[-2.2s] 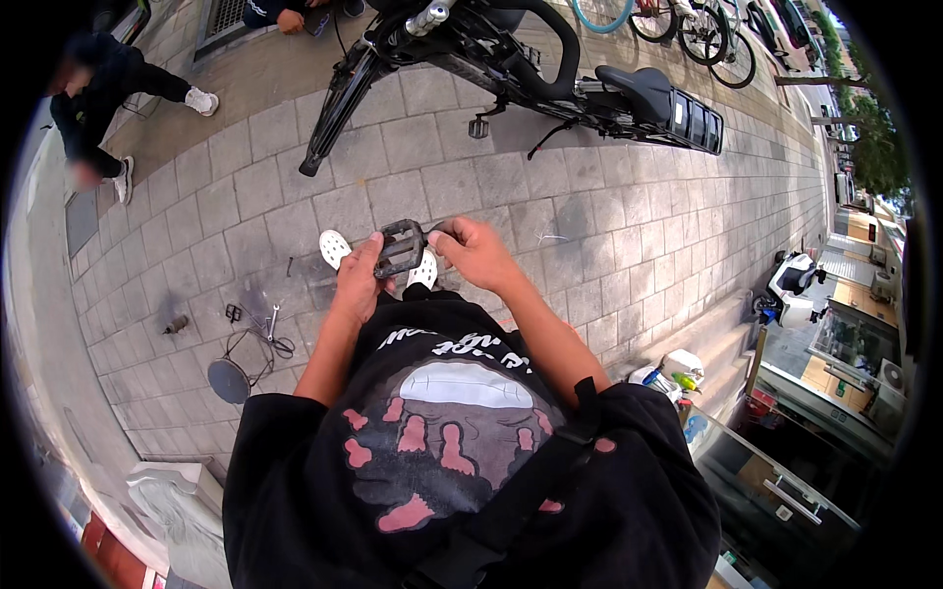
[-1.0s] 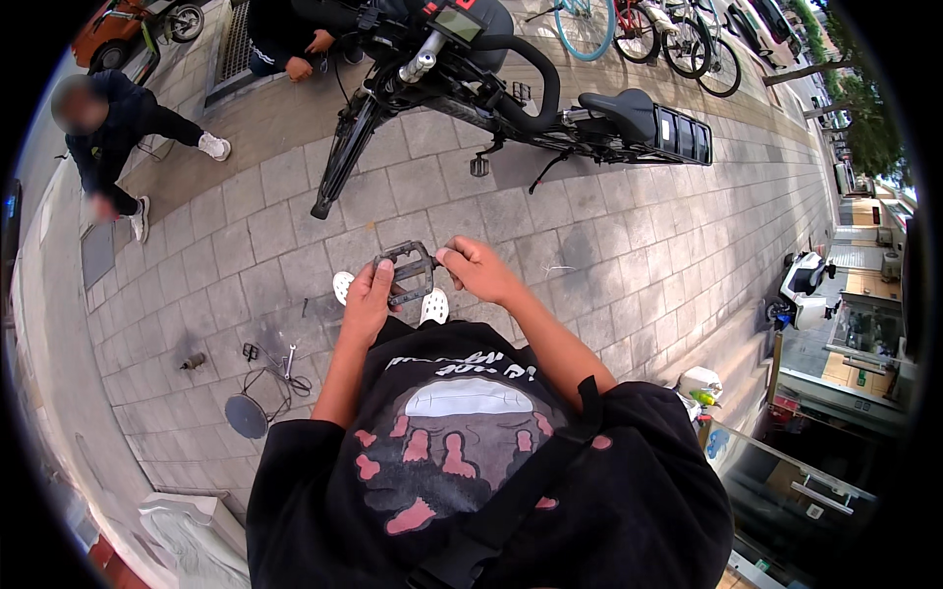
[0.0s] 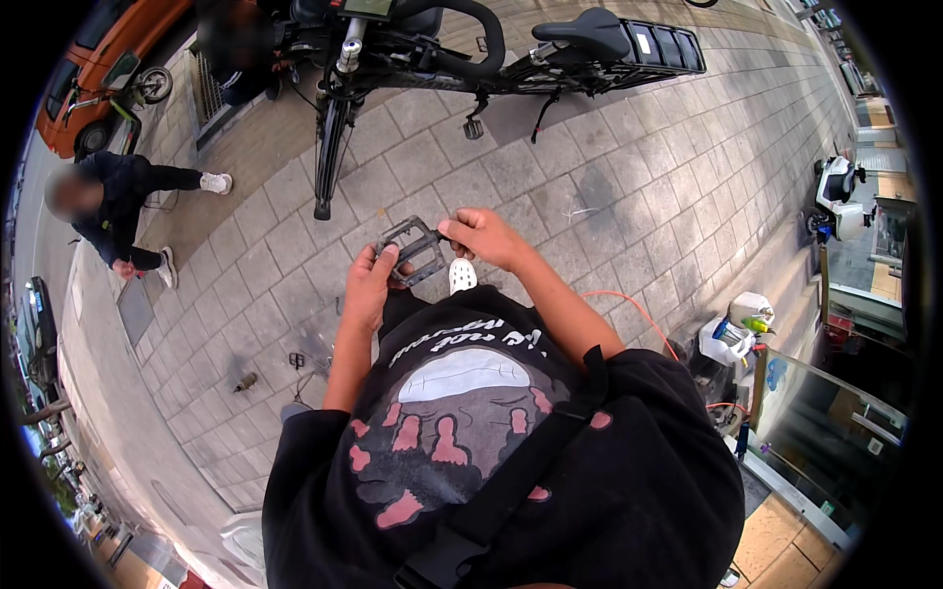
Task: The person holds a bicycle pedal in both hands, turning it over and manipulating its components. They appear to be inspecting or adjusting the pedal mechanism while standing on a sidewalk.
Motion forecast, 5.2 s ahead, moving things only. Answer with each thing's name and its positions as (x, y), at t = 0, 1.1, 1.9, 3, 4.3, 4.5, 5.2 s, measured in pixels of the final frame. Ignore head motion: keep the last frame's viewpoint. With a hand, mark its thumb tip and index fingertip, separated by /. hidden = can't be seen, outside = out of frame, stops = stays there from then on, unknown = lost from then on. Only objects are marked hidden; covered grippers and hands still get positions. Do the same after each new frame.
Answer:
dark grey bicycle pedal: (413, 250) (381, 268) (389, 270) (399, 262) (381, 254) (396, 252) (387, 260)
left hand: (393, 248)/(397, 247) (362, 258)/(374, 259) (373, 273)/(377, 261) (385, 272)/(384, 251) (368, 256)/(374, 240) (377, 253)/(383, 239) (365, 255)/(373, 247)
right hand: (442, 226)/(451, 241) (417, 249)/(417, 250) (413, 232)/(424, 248) (423, 208)/(443, 237) (420, 235)/(421, 228) (425, 227)/(439, 235) (414, 236)/(430, 246)

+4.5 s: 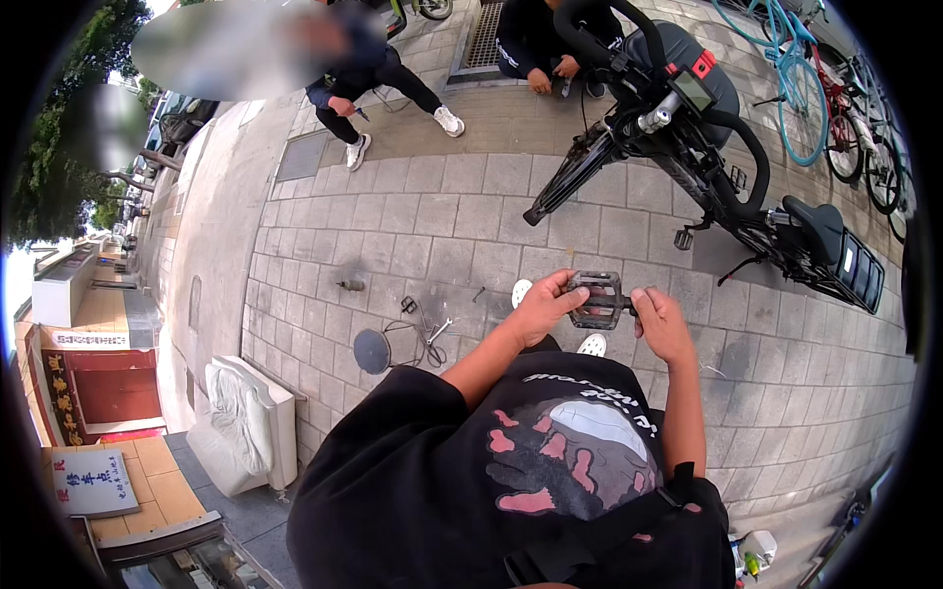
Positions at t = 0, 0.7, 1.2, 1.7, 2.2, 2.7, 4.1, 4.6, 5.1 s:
dark grey bicycle pedal: (595, 299) (584, 299) (574, 296) (563, 300) (552, 302) (546, 306) stops
left hand: (583, 290)/(590, 281) (572, 284)/(580, 282) (563, 279)/(571, 280) (553, 282)/(561, 286) (542, 284)/(551, 288) (539, 291)/(548, 294) (530, 289)/(538, 288) stops
right hand: (631, 297)/(635, 310) (618, 298)/(620, 312) (613, 295)/(612, 311) (599, 299)/(601, 320) (586, 301)/(591, 316) (584, 298)/(589, 327) (575, 289)/(581, 308) stops

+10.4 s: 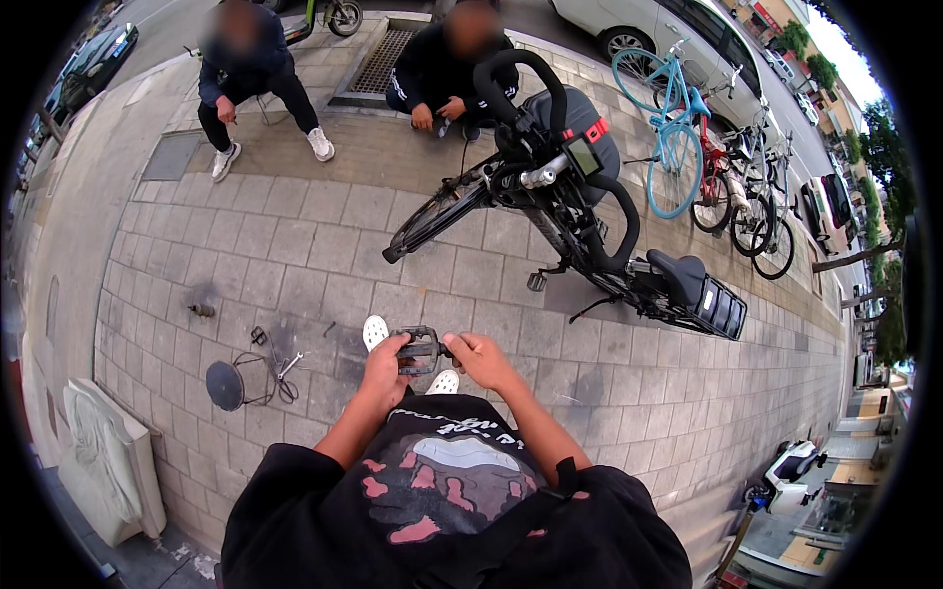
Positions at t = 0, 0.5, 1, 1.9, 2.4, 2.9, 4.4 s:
dark grey bicycle pedal: (417, 350) (415, 351) (424, 353) (431, 339) (431, 330) (441, 332) (447, 313)
left hand: (404, 337)/(412, 339) (403, 337)/(412, 338) (412, 339)/(419, 340) (419, 326)/(427, 327) (419, 319)/(428, 319) (429, 316)/(436, 318) (436, 295)/(443, 298)
right hand: (449, 339)/(456, 360) (448, 340)/(454, 359) (455, 339)/(459, 358) (460, 331)/(466, 348) (464, 323)/(468, 340) (473, 325)/(478, 340) (480, 310)/(481, 325)

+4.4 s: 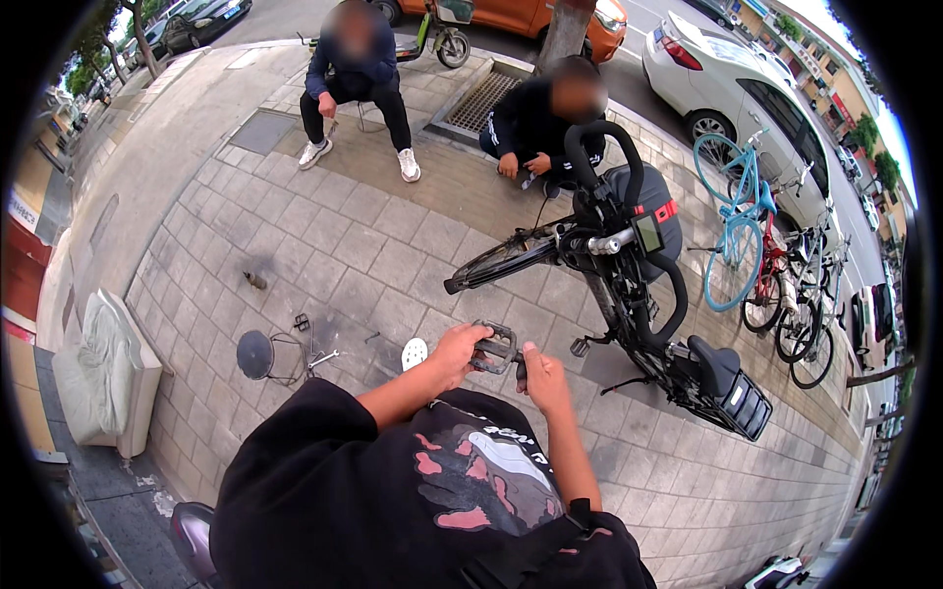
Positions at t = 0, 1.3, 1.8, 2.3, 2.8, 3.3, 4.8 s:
dark grey bicycle pedal: (494, 348) (467, 330) (471, 329) (477, 341) (506, 343) (497, 379) (629, 455)
left hand: (489, 328)/(493, 333) (460, 312)/(464, 316) (462, 310)/(466, 315) (474, 319)/(477, 324) (514, 327)/(516, 335) (511, 365)/(509, 373) (640, 444)/(633, 449)
right hand: (524, 352)/(521, 367) (501, 329)/(497, 349) (505, 330)/(503, 350) (503, 360)/(499, 368) (519, 368)/(505, 380) (508, 410)/(485, 419) (632, 479)/(621, 481)

